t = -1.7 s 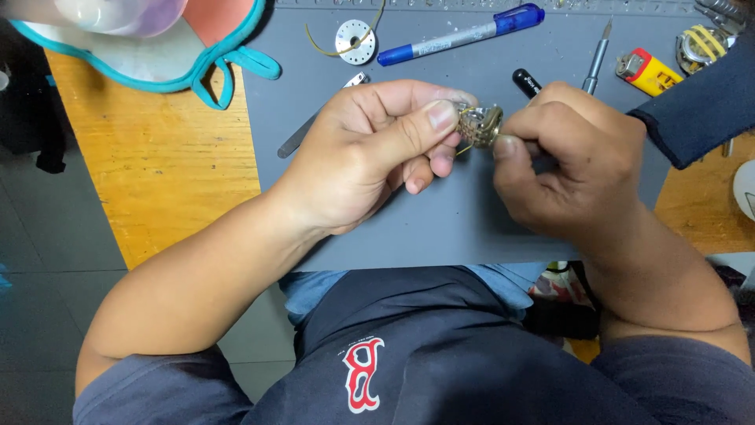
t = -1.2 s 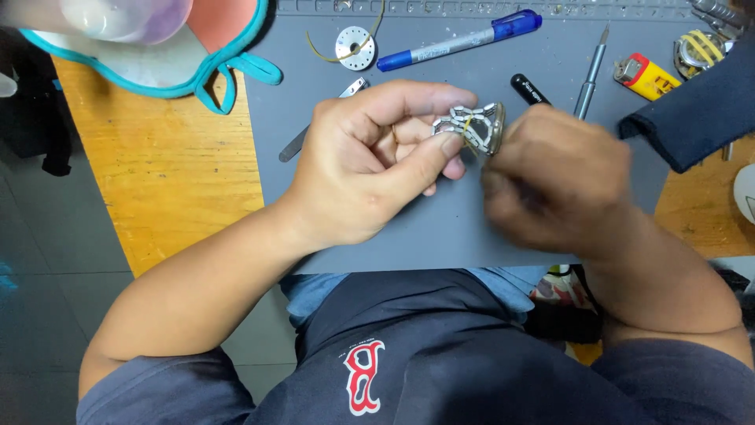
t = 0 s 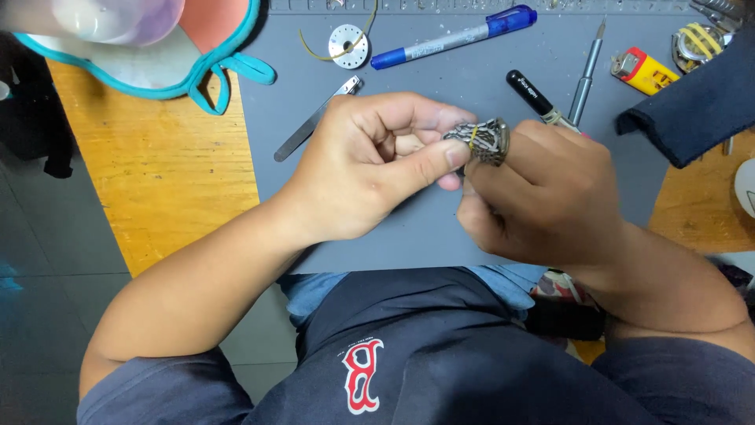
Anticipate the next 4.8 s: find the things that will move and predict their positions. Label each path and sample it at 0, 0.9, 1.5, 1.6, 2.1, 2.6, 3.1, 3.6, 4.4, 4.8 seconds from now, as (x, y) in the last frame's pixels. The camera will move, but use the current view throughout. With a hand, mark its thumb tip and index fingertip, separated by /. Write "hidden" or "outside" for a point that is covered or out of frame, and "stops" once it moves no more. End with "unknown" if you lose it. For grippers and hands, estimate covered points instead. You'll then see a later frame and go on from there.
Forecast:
metal wristwatch: (483, 141) (482, 138) (490, 192) (494, 203) (470, 130) (475, 127) (455, 118) (457, 123) (476, 166) (461, 130)
yellow rubber band: (472, 139) (488, 168) (499, 171) (497, 185) (471, 141) (466, 139) (449, 137) (455, 147) (482, 142) (463, 141)
left hand: (460, 154)/(475, 130) (450, 131)/(483, 147) (478, 176)/(494, 179) (479, 196)/(491, 193) (458, 137)/(459, 111) (461, 142)/(471, 136) (430, 112)/(452, 109) (430, 109)/(462, 120) (462, 153)/(469, 148) (448, 132)/(453, 114)
right hand: (485, 168)/(497, 189) (516, 125)/(523, 153) (517, 144)/(526, 166) (515, 161)/(522, 187) (478, 186)/(480, 169) (485, 142)/(476, 149) (478, 156)/(458, 147) (493, 141)/(472, 152) (538, 139)/(536, 53) (475, 195)/(481, 200)

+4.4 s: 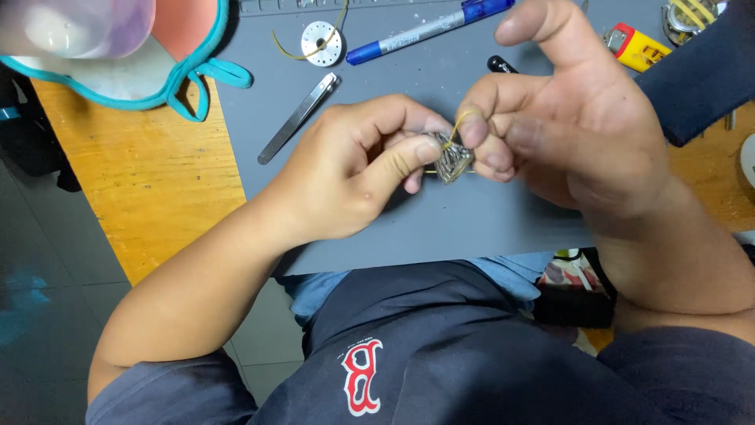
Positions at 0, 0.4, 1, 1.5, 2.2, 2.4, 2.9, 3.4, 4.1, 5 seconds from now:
metal wristwatch: (451, 159) (431, 124) (427, 103) (452, 115) (432, 105) (421, 107) (460, 185) (443, 130) (434, 112) (439, 108)
yellow rubber band: (453, 135) (435, 135) (433, 126) (449, 140) (464, 135) (455, 127) (473, 157) (448, 139) (437, 125) (433, 124)
left hand: (434, 147)/(444, 141) (418, 127)/(423, 108) (419, 123)/(417, 94) (437, 142)/(445, 127) (409, 121)/(433, 142) (394, 126)/(426, 132) (436, 182)/(461, 177) (433, 148)/(435, 117) (425, 139)/(431, 102) (428, 132)/(430, 101)
right hand: (508, 129)/(502, 39) (453, 189)/(455, 194) (452, 191)/(450, 198) (471, 159)/(463, 161) (505, 142)/(525, 127) (509, 122)/(528, 85) (526, 129)/(525, 58) (498, 194)/(499, 179) (466, 198)/(466, 191) (453, 189)/(447, 196)

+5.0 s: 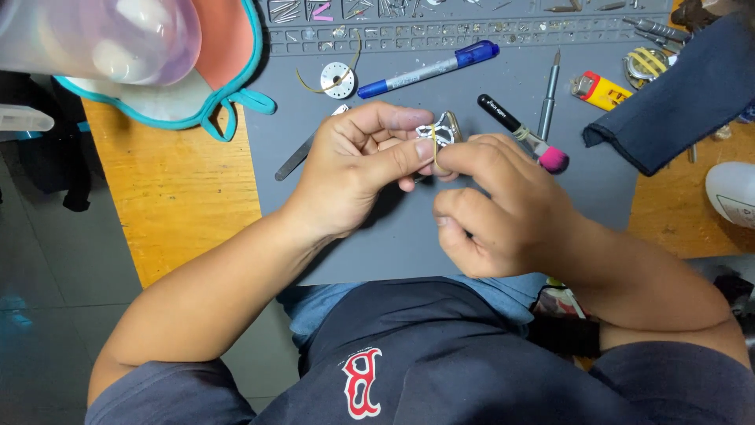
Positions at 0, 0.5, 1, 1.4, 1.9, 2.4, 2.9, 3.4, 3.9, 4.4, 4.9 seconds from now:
metal wristwatch: (439, 131) (440, 133) (429, 134) (417, 101) (429, 127) (435, 146) (425, 133) (451, 141) (447, 155) (441, 128) (434, 174)
yellow rubber band: (434, 144) (432, 134) (421, 144) (419, 129) (435, 169) (468, 172) (475, 158) (486, 144) (482, 150) (442, 146) (455, 152)
left hand: (430, 150)/(432, 126) (427, 152)/(430, 119) (416, 154)/(424, 123) (406, 123)/(413, 105) (413, 148)/(424, 132) (413, 166)/(437, 143) (421, 146)/(434, 121) (432, 145)/(444, 116) (431, 155)/(440, 132) (431, 153)/(430, 126) (449, 210)/(442, 149)
right hand: (450, 199)/(446, 204) (432, 202)/(439, 199) (439, 196)/(435, 193) (430, 200)/(435, 195) (441, 246)/(423, 238) (518, 190)/(538, 173) (671, 152)/(584, 9) (687, 192)/(598, 10) (660, 207)/(579, 14) (483, 242)/(489, 142) (580, 193)/(528, 122)

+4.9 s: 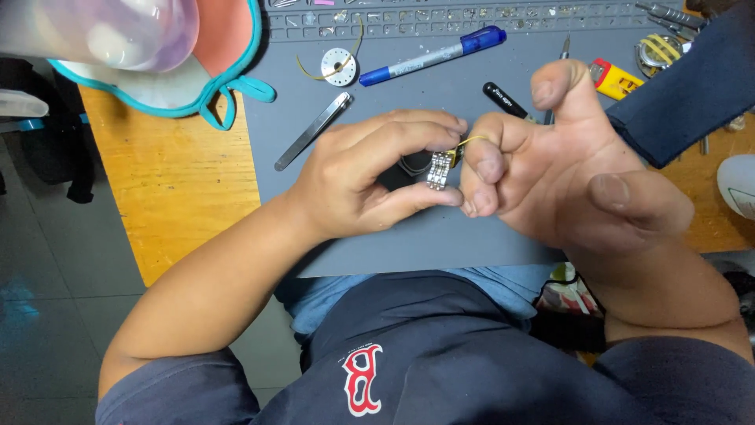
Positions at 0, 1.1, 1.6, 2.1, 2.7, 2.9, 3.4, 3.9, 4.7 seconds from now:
metal wristwatch: (440, 166) (450, 151) (459, 162) (455, 154) (450, 134) stops
yellow rubber band: (464, 143) (490, 135) (500, 141) (494, 131) (480, 142) (474, 146) (452, 140) (448, 141) (447, 153)
left hand: (455, 204)/(450, 140) (446, 178)/(458, 132) (452, 183)/(467, 146) (449, 175)/(463, 137) (437, 154)/(453, 126) (440, 155)/(458, 134) (439, 152)/(454, 131) (437, 155)/(452, 133) (436, 154)/(450, 139)
right hand: (596, 187)/(541, 111) (639, 119)/(598, 108) (647, 70)/(597, 92) (623, 51)/(581, 77) (519, 193)/(506, 172) (490, 220)/(478, 191) (475, 144)/(467, 145) (479, 131)/(473, 144) (480, 219)/(450, 224)

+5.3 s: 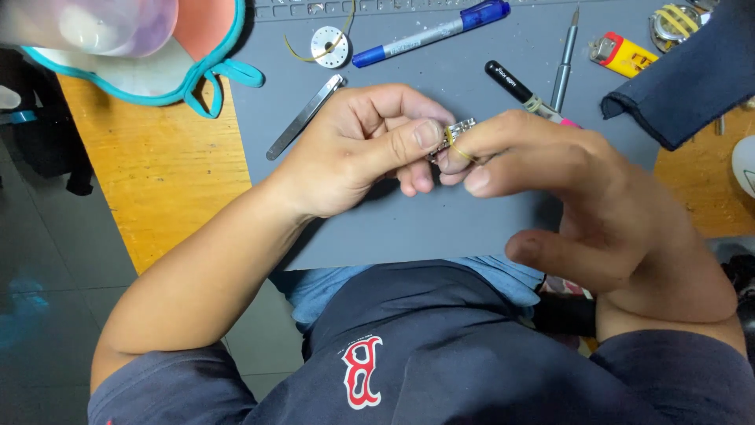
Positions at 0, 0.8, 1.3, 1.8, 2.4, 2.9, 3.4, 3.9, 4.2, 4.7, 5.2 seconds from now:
metal wristwatch: (453, 135) (438, 145) (438, 136) (440, 146) (435, 145) (443, 131) (455, 138) (449, 137) (448, 151) (454, 170) (447, 160)
yellow rubber band: (454, 144) (456, 161) (452, 150) (455, 154) (450, 157) (451, 138) (460, 144) (446, 140) (458, 144) (461, 164) (467, 169)
left hand: (431, 135)/(450, 129) (451, 169)/(454, 154) (441, 157)/(458, 150) (445, 168)/(459, 159) (444, 165)/(451, 157) (446, 150)/(466, 121) (452, 169)/(448, 115) (443, 163)/(452, 115) (441, 170)/(461, 122) (443, 190)/(466, 140) (438, 187)/(468, 141)
right hand: (513, 250)/(476, 184) (692, 124)/outside (714, 85)/outside (505, 152)/outside (493, 143)/outside (491, 123)/outside (556, 152)/outside (595, 121)/outside (505, 119)/(505, 19) (488, 127)/(539, 112) (494, 190)/(545, 203)

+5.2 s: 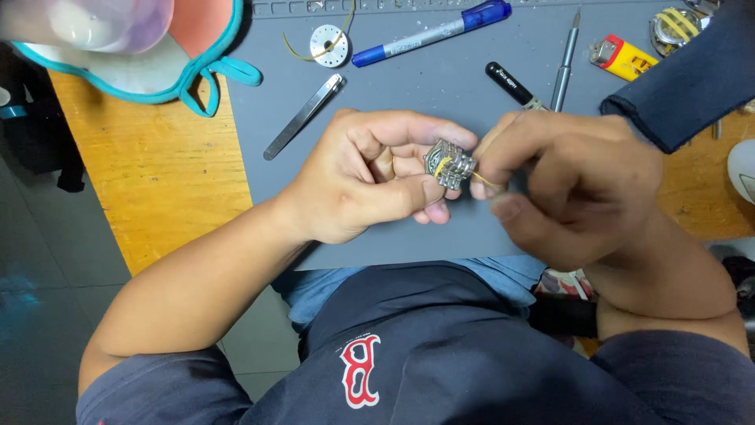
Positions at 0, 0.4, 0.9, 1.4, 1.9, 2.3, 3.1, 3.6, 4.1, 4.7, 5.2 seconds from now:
metal wristwatch: (449, 164) (454, 171) (450, 144) (450, 146) (451, 144) (451, 123) (442, 124) (439, 120) (447, 137) (446, 173) (446, 176)
yellow rubber band: (471, 175) (475, 182) (466, 169) (473, 151) (464, 154) (449, 132) (445, 130) (452, 116) (459, 138) (455, 175) (451, 176)
left hand: (440, 191)/(470, 146) (448, 200)/(477, 155) (444, 170)/(465, 131) (438, 173)/(467, 143) (434, 168)/(465, 146) (436, 143)/(455, 133) (429, 113)/(452, 109) (449, 150)/(451, 107) (447, 164)/(467, 145) (445, 198)/(447, 195) (438, 199)/(437, 200)
right hand: (498, 196)/(548, 210) (487, 232)/(538, 232) (498, 160)/(528, 139) (485, 184)/(522, 177) (460, 218)/(476, 209) (477, 220)/(459, 192) (482, 204)/(464, 146) (510, 180)/(506, 48) (619, 174)/outside (493, 181)/(489, 23) (481, 168)/(462, 67)

